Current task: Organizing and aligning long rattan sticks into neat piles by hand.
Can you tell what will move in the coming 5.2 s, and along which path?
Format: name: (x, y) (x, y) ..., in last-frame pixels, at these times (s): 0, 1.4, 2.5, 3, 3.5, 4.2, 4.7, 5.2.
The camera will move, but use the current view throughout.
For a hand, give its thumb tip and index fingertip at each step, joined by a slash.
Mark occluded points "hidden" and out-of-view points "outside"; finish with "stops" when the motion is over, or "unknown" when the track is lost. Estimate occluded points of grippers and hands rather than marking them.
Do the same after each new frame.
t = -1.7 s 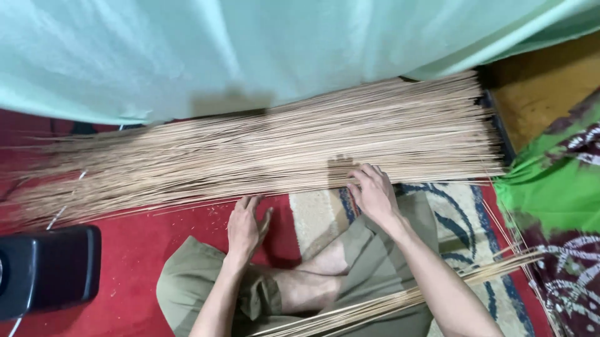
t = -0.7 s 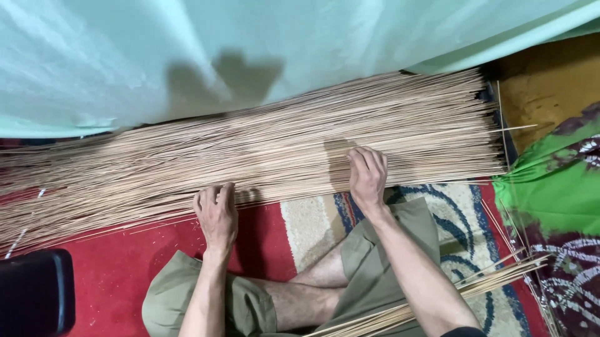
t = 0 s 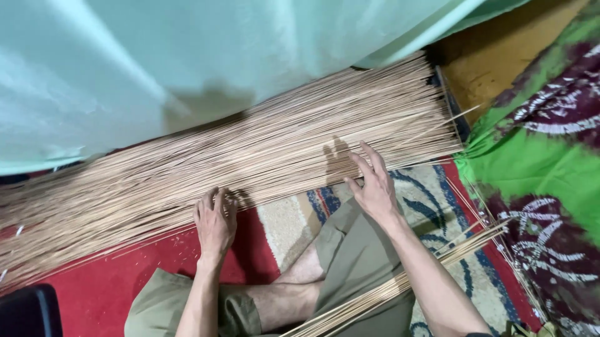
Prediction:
single rattan stick: hidden (454, 201) (347, 295) (308, 325) stops
single thin rattan stick: hidden hidden hidden hidden (270, 209) (274, 286) (292, 320) outside
left hand: (237, 202)/(228, 190) (471, 212)/(476, 174) (324, 311)/(328, 305) (250, 246)/(247, 234) (243, 229)/(232, 206) (246, 308)/(246, 296) outside outside
right hand: (346, 179)/(348, 155) (496, 228)/(487, 219) (442, 220)/(432, 207) (324, 192)/(320, 172) (314, 204)/(318, 200) (337, 240)/(336, 229) (354, 255)/(350, 245) (358, 250)/(354, 241)

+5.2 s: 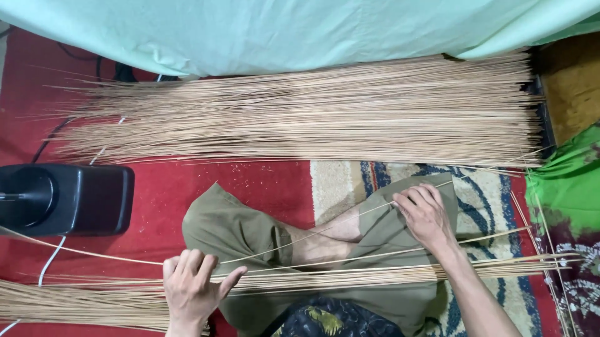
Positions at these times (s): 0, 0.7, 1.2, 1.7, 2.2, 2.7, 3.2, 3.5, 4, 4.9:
small bundle of rattan sticks: (314, 279) (314, 279) (314, 279) (314, 279) (324, 270) (332, 268) hidden hidden hidden hidden
single thin rattan stick: (281, 246) (301, 257) (306, 243) (330, 220) (324, 263) hidden hidden hidden hidden hidden
left hand: (244, 259)/(216, 262) (255, 271)/(247, 262) (290, 252)/(281, 229) (310, 234)/(312, 230) (312, 266)/(314, 265) (316, 153)/(303, 125) (305, 112)/(286, 84) (305, 86)/(285, 64) (303, 123)/(282, 101) (273, 90)/(256, 68)
right hand: (396, 204)/(394, 196) (381, 248)/(371, 238) (377, 247)/(377, 239) (374, 200)/(376, 195) (390, 265)/(396, 261) (349, 147)/(368, 122) (342, 107)/(364, 85) (339, 82)/(362, 59) (337, 118)/(358, 91) (338, 93)/(359, 65)

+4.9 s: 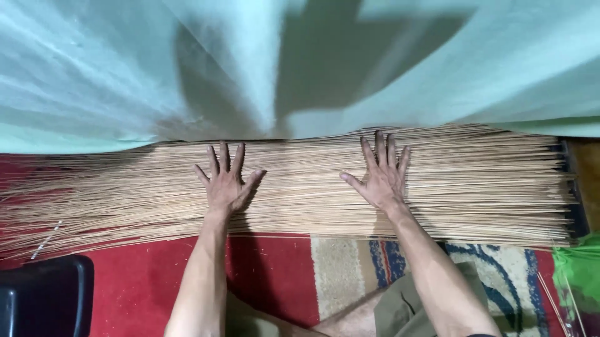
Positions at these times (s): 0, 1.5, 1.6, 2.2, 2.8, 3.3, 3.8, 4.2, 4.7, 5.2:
left hand: (264, 174)/(242, 146) (286, 193)/(266, 155) (287, 195)/(267, 154) (294, 193)/(272, 156) (303, 200)/(288, 171) (304, 185)/(295, 161) (309, 192)/(301, 163) (309, 204)/(301, 175) (310, 196)/(298, 165) (317, 218)/(300, 184)
right hand: (340, 175)/(363, 140) (339, 183)/(361, 147) (338, 183)/(361, 146) (341, 181)/(363, 145) (347, 194)/(368, 160) (347, 184)/(365, 154) (345, 184)/(367, 153) (347, 199)/(366, 166) (344, 190)/(368, 158) (349, 206)/(373, 175)

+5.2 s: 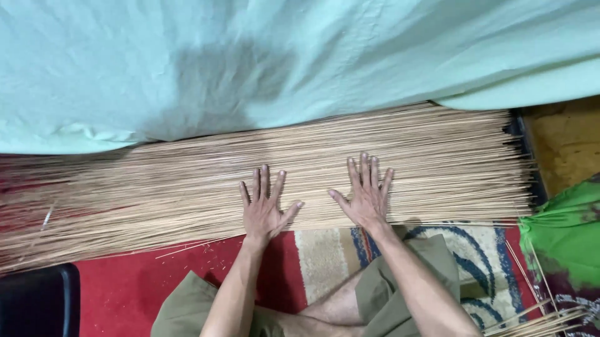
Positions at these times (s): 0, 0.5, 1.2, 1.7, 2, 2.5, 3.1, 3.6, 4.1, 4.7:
small bundle of rattan sticks: (525, 329) (525, 329) (525, 329) (525, 329) (525, 329) (525, 329) outside outside stops
single straight rattan stick: hidden hidden hidden (303, 175) (308, 211) outside outside hidden hidden hidden
left hand: (300, 203)/(282, 172) (289, 182)/(266, 151) (257, 186)/(259, 182) (257, 186)/(259, 182) (260, 232)/(259, 227) outside outside outside (284, 245)/(284, 236) (283, 205)/(283, 203)
right hand: (330, 191)/(352, 160) (322, 167)/(342, 136) (358, 176)/(356, 172) (365, 173)/(363, 171) (384, 205)/(378, 201) outside/(417, 330) outside outside (367, 228)/(366, 223) (361, 197)/(362, 196)

